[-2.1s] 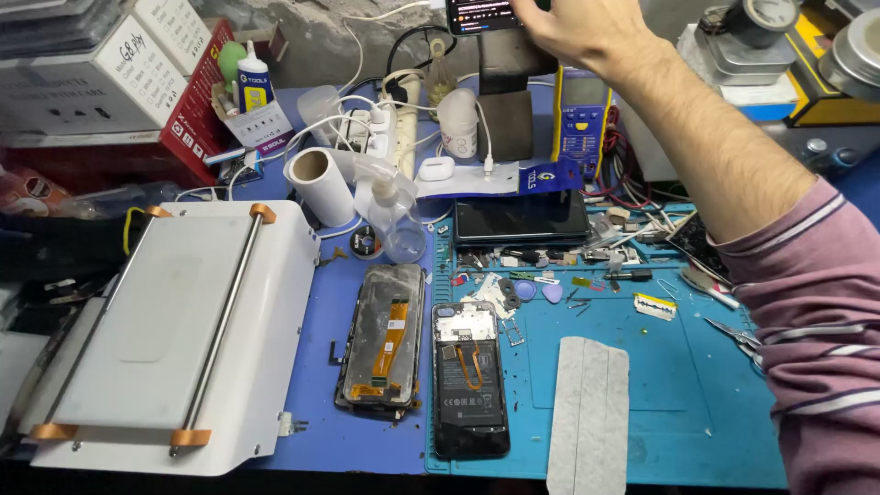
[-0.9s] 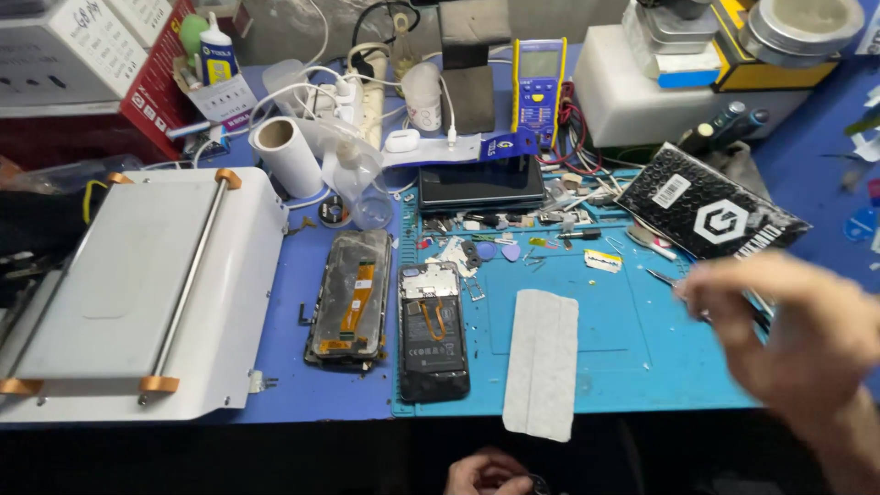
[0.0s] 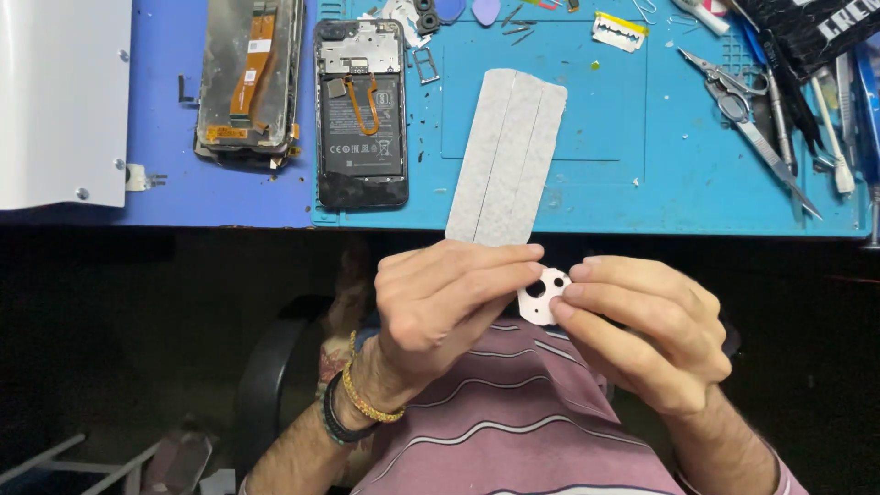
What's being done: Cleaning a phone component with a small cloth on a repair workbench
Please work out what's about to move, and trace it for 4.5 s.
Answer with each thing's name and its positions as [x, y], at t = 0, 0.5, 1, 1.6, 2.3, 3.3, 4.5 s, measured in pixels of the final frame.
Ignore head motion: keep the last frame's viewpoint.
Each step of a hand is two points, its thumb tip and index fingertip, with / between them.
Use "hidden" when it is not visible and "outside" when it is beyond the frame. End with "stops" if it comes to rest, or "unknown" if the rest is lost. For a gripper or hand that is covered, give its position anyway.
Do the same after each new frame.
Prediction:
phone screen panel with white film: [506, 162] [510, 162] [512, 169] [463, 155] [496, 195] [563, 192] [557, 165]
small white and black piece with holes: [545, 296] [628, 238] [655, 168] [655, 169] [676, 163] [651, 150] [683, 176]
left hand: [516, 279]/[540, 274] [466, 246]/[460, 221] [568, 189]/[509, 67] [466, 96]/[494, 67] [524, 154]/[519, 113] [636, 207]/[571, 105] [564, 210]/[597, 190]
right hand: [566, 317]/[561, 307] [632, 240]/[638, 249] [660, 166]/[667, 177] [663, 165]/[669, 180] [673, 157]/[691, 178] [657, 154]/[680, 175] [676, 175]/[706, 177]

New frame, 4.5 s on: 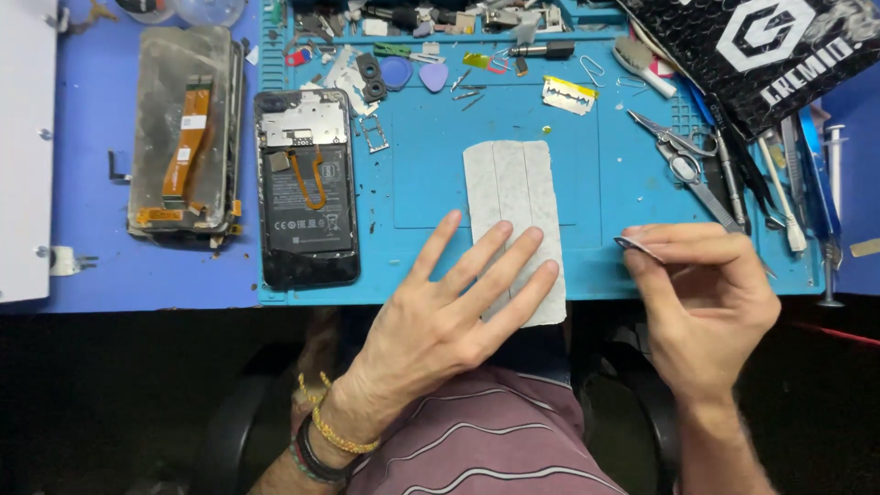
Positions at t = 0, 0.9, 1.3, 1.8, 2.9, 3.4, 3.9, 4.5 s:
small white and black piece with holes: [638, 249] [535, 248] [550, 257] [535, 255] [536, 172] [535, 237] [532, 192] [537, 172]
left hand: [519, 293]/[551, 270] [499, 271]/[516, 273] [499, 276]/[516, 277] [502, 283]/[517, 278] [505, 284]/[517, 285] stops
right hand: [631, 246]/[659, 252] [564, 276]/[546, 258] [576, 293]/[565, 272] [562, 288]/[536, 260] [564, 188]/[535, 173] [582, 270]/[542, 241] [583, 219]/[533, 197] [574, 187]/[539, 170]

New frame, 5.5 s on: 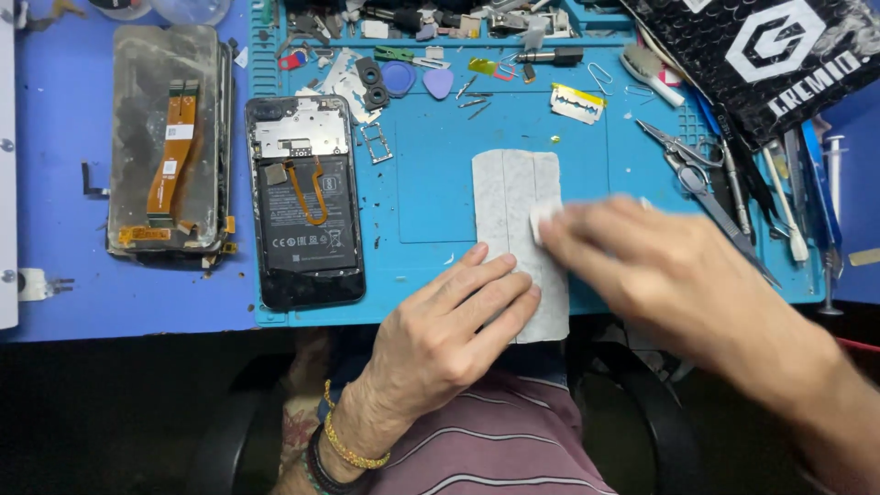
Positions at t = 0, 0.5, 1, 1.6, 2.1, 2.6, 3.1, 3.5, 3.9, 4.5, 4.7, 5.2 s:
small white and black piece with holes: [546, 221] [545, 208] [525, 260] [519, 216] [507, 198] [515, 272] [498, 176] [508, 213] [503, 267] [492, 271] [485, 198] [478, 197]
left hand: [516, 304]/[532, 298] [519, 305]/[534, 296] [510, 306]/[526, 300] [510, 307]/[518, 309] [508, 306]/[519, 311] [510, 311]/[512, 318] [506, 304]/[518, 307] [510, 310]/[513, 318] [503, 314]/[492, 340] [504, 320]/[493, 342] [506, 308]/[498, 330] [505, 306]/[504, 322]
right hand: [589, 259]/[549, 228] [597, 239]/[549, 211] [566, 304]/[528, 265] [584, 246]/[518, 221] [579, 232]/[507, 205] [562, 321]/[523, 279] [543, 193]/[504, 176] [554, 246]/[507, 216] [553, 293]/[510, 276] [537, 309]/[501, 282] [536, 225]/[486, 203] [526, 227]/[479, 200]

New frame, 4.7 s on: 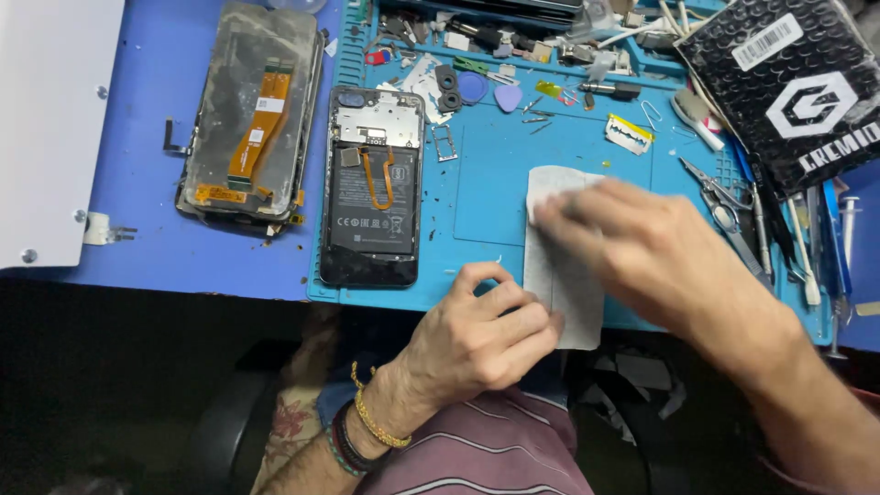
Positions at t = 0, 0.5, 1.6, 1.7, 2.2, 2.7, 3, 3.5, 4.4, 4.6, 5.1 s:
phone screen panel with white film: [562, 258] [564, 256] [573, 255] [568, 256] [574, 254] [572, 256] [574, 254] [581, 257] [580, 262] stops
small white and black piece with holes: [540, 208] [535, 205] [542, 278] [545, 206] [552, 282] [555, 204] [564, 208] [559, 224] [576, 209] [562, 292] [577, 210]
left hand: [558, 310]/[543, 331] [558, 308]/[551, 324] [557, 319]/[538, 340] [556, 314]/[561, 315] [561, 318]/[557, 322] [556, 318]/[564, 317] [558, 316]/[564, 315] [565, 320]/[568, 318] stops
right hand: [585, 239]/[542, 212] [575, 240]/[537, 208] [574, 309]/[549, 280] [583, 243]/[547, 206] [585, 320]/[555, 283] [584, 231]/[560, 205] [602, 234]/[567, 210] [585, 266]/[560, 228] [603, 250]/[575, 219] [597, 329]/[564, 299] [594, 251]/[576, 218]

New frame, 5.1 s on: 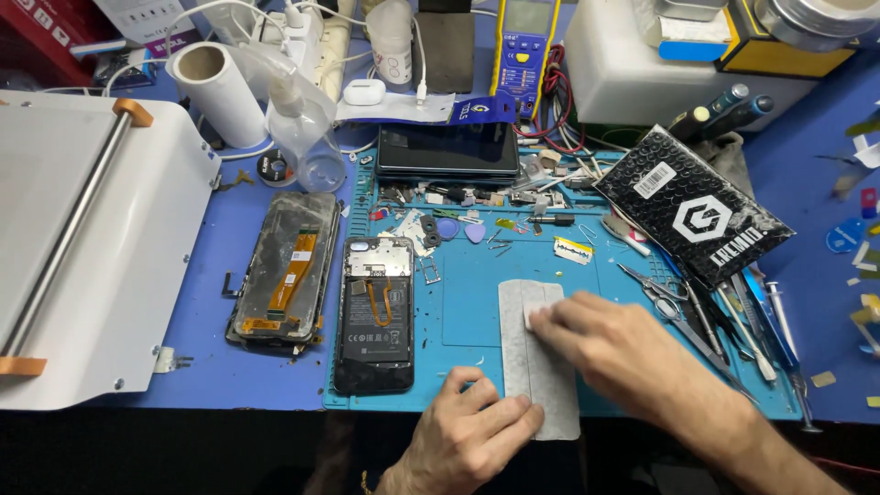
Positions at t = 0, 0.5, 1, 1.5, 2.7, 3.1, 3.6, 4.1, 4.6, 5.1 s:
small white and black piece with holes: [535, 316] [517, 338] [526, 374] [546, 303] [542, 379] [552, 316] [557, 384] [554, 341] [546, 346] [533, 364]
left hand: [529, 413]/[537, 411] [527, 413]/[535, 409] [519, 405]/[513, 423] [522, 400]/[524, 407] [527, 410]/[533, 409] [530, 407]/[533, 409] [533, 414]/[532, 412] [529, 412]/[534, 413] [529, 406]/[533, 410] [522, 405]/[515, 425]
right hand: [555, 349]/[536, 322] [548, 382]/[516, 346] [565, 412]/[532, 383] [593, 314]/[547, 309] [588, 419]/[542, 385] [597, 336]/[552, 320] [608, 419]/[559, 388] [597, 373]/[551, 346] [584, 388]/[541, 356] [582, 400]/[532, 370]

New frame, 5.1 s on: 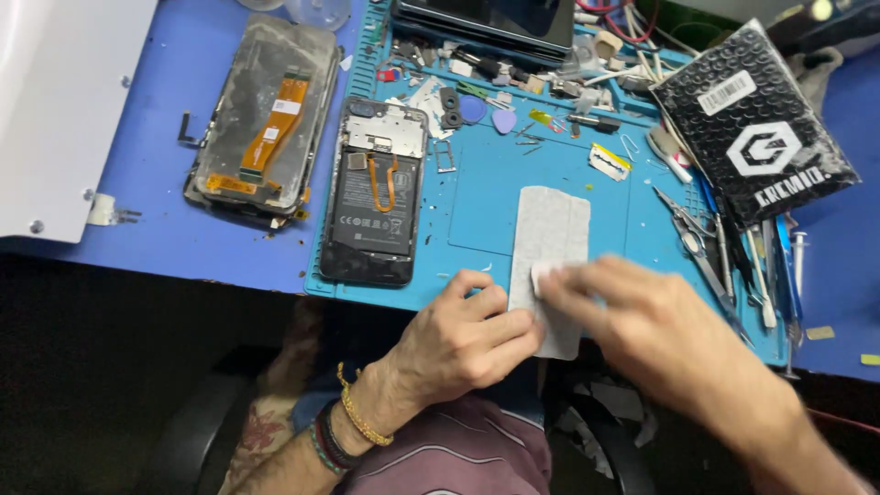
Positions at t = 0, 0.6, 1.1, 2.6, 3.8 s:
small white and black piece with holes: [543, 281] [525, 247] [508, 216] [535, 211] [547, 260]
left hand: [533, 320]/[517, 341] [528, 320]/[508, 344] [530, 317]/[512, 342] [540, 327]/[540, 328] [546, 329]/[542, 330]
right hand: [588, 323]/[542, 287] [558, 293]/[522, 255] [547, 239]/[509, 218] [564, 241]/[534, 216] [586, 300]/[545, 267]

